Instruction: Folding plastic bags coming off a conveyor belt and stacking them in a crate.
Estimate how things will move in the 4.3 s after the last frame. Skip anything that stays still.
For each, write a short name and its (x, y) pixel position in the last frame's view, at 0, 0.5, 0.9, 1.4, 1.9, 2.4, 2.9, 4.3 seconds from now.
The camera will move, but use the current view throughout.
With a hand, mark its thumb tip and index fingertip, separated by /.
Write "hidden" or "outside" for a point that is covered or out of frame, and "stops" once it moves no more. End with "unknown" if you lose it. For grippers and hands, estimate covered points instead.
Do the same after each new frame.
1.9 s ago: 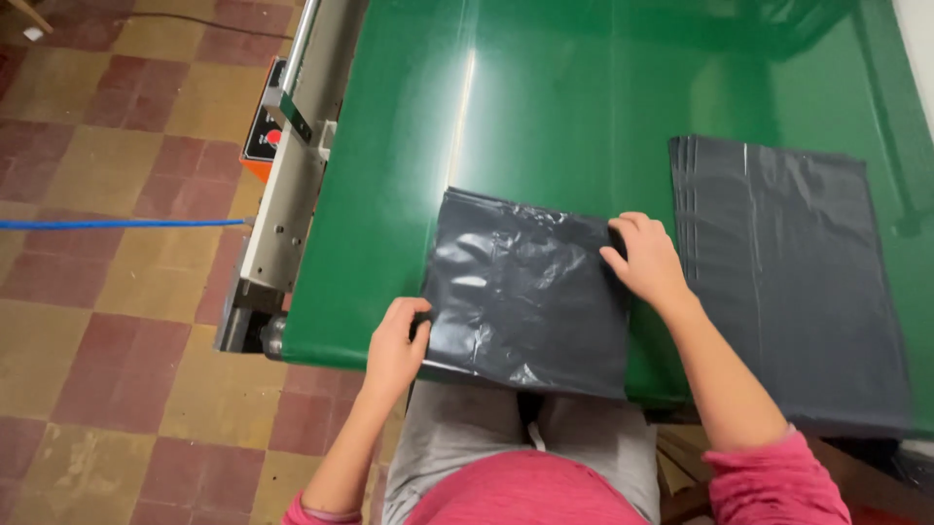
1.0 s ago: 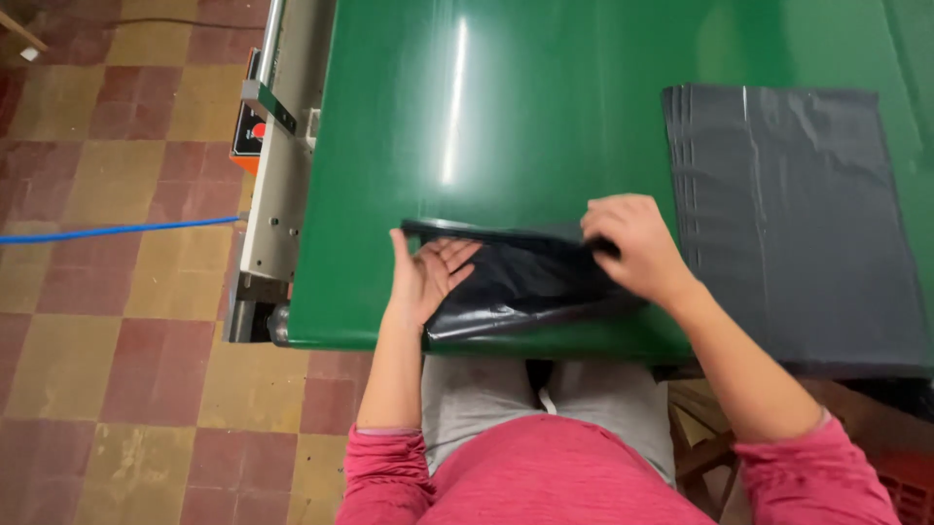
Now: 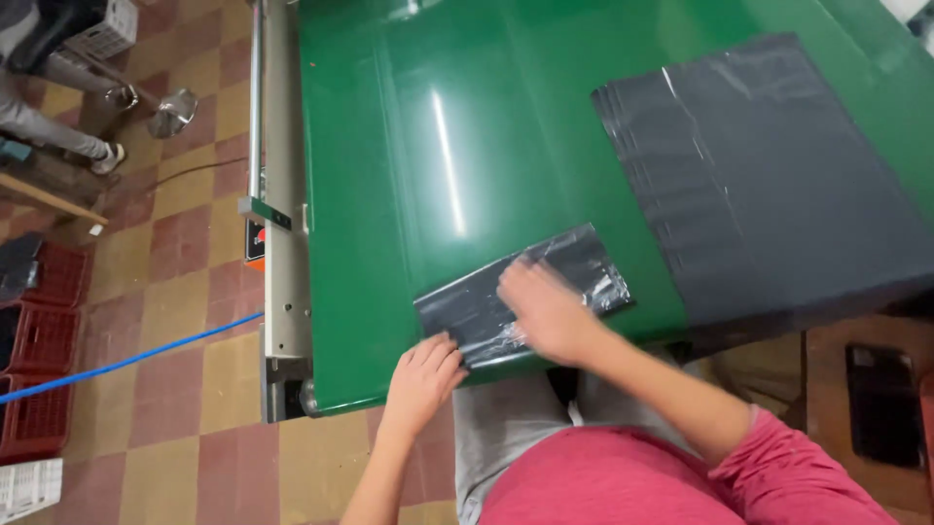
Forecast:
black plastic bag: (522, 296) (552, 289) (525, 302) (532, 279) stops
black plastic bag: (759, 190) (759, 190) (759, 190) (804, 182) (863, 216) (758, 155) (756, 175) (768, 219)
left hand: (467, 377)/(452, 340) (499, 269)/(518, 290) (502, 278)/(476, 281) (726, 331)/(769, 309) (796, 304)/(823, 281) (677, 120)/(668, 125) (657, 232)/(641, 221) (678, 228)/(648, 201)
right hand: (520, 327)/(511, 281) (570, 316)/(561, 310) (623, 366)/(601, 365) (787, 327)/(763, 313) outside (847, 107)/(863, 89) (816, 117)/(842, 103) (842, 258)/(835, 230)

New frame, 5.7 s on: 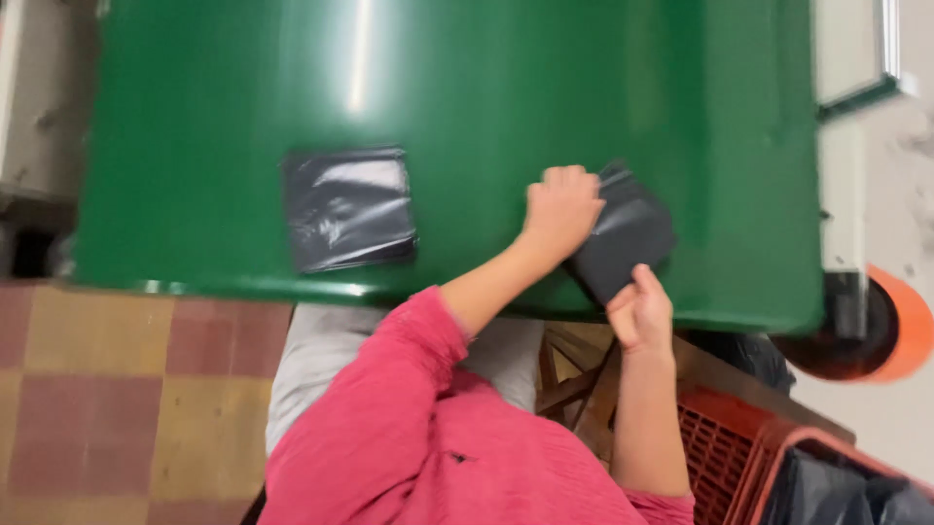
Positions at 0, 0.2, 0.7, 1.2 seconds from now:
black plastic bag: (625, 233) (630, 256) (442, 261) (374, 241)
left hand: (601, 203)/(586, 189) (617, 227)/(601, 213) (417, 239)/(396, 211) (378, 203)/(362, 180)
right hand: (641, 263)/(628, 253) (646, 278)/(631, 261) (499, 269)/(508, 228) (412, 261)/(416, 231)

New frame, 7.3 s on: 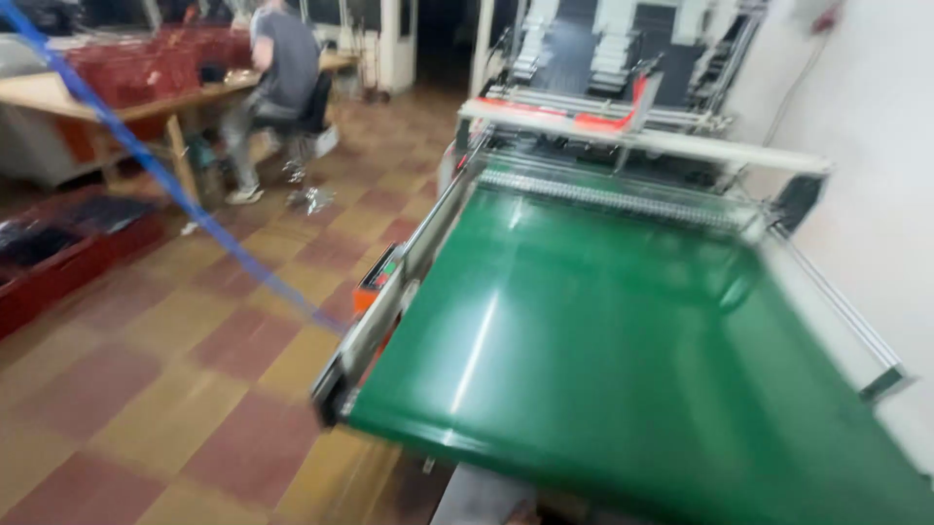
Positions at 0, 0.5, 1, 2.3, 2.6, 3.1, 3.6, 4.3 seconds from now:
black plastic bag: hidden hidden (735, 328) (847, 509) outside outside outside outside

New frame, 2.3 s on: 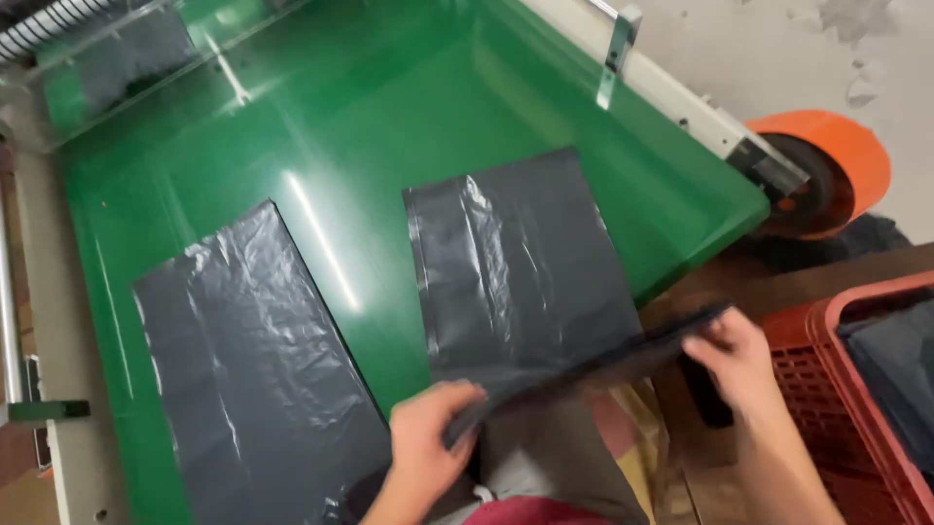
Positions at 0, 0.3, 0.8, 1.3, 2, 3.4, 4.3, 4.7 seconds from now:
black plastic bag: (525, 284) (520, 293) (525, 292) (527, 310) (518, 340) (570, 310) stops
black plastic bag: (255, 379) (255, 379) (255, 379) (255, 379) (255, 379) (280, 429) (289, 369) (298, 370)
left hand: (468, 425)/(477, 393) (425, 245)/(418, 249) (434, 231)/(410, 216) (392, 280)/(459, 281) (460, 410)/(450, 407) outside (141, 366)/(135, 363) (153, 363)/(141, 362)
right hand: (686, 344)/(689, 311) (586, 233)/(597, 219) (567, 221)/(574, 195) (601, 290)/(596, 278) (485, 433)/(473, 401) outside (249, 303)/(249, 294) (276, 303)/(272, 287)

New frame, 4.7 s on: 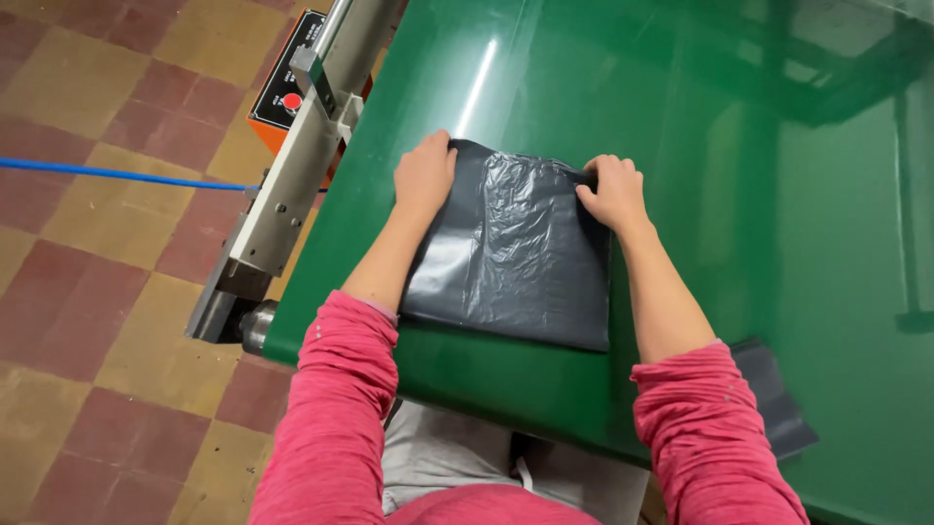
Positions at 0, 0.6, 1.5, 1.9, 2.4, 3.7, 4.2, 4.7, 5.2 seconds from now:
black plastic bag: (773, 397) (773, 397) (773, 397) (773, 397) (773, 397) outside outside hidden hidden
black plastic bag: (508, 245) (522, 279) (509, 312) (520, 301) (759, 386) outside outside hidden hidden
left hand: (457, 154)/(443, 143) (402, 208)/(446, 222) (457, 267)/(466, 309) (515, 287)/(495, 276) (791, 389)/(773, 371) outside outside outside outside/(778, 493)
right hand: (581, 188)/(590, 170) (598, 339)/(594, 333) (513, 379)/(506, 370) (553, 334)/(542, 321) (852, 472)/(907, 478) outside outside outside outside/(775, 520)

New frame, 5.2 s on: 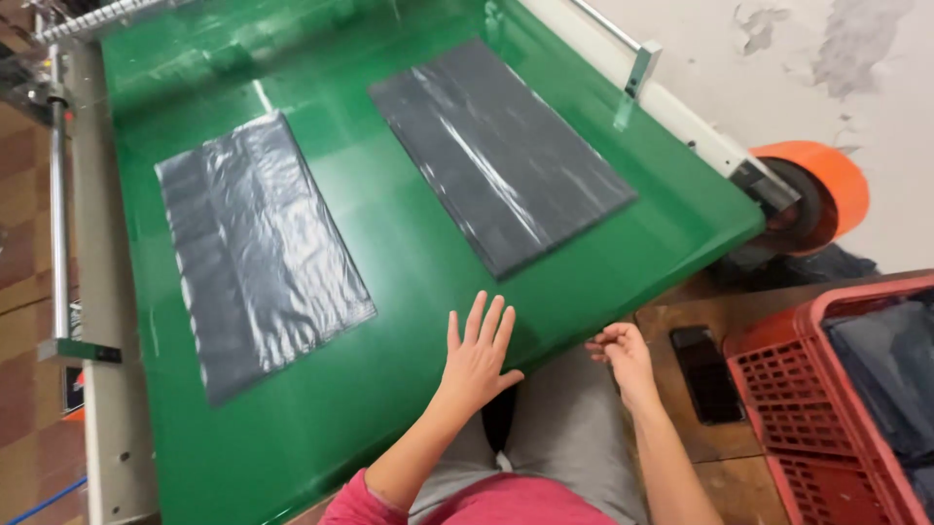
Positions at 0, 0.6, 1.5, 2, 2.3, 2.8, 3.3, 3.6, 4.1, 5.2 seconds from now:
black plastic bag: (499, 155) (486, 263) (492, 230) (493, 270) (494, 282) (529, 276) (553, 274) (555, 274) (572, 301) (572, 301)
black plastic bag: (260, 255) (260, 255) (260, 255) (260, 255) (260, 255) (260, 255) (260, 255) (260, 255) (262, 421) (321, 348)
left hand: (519, 374)/(512, 307) (499, 386)/(512, 355) (477, 231)/(454, 208) (387, 252)/(442, 254) (446, 346)/(438, 307) (490, 250)/(495, 279) (497, 255)/(476, 264) (489, 297)/(461, 283) outside (216, 324)/(212, 319)
right hand: (607, 346)/(606, 330) (680, 321)/(684, 301) (535, 192)/(531, 177) (574, 290)/(558, 278) (540, 324)/(523, 294) (549, 331)/(543, 337) (566, 284)/(554, 277) (567, 318)/(587, 279) (380, 507)/(348, 506) (329, 273)/(326, 240)

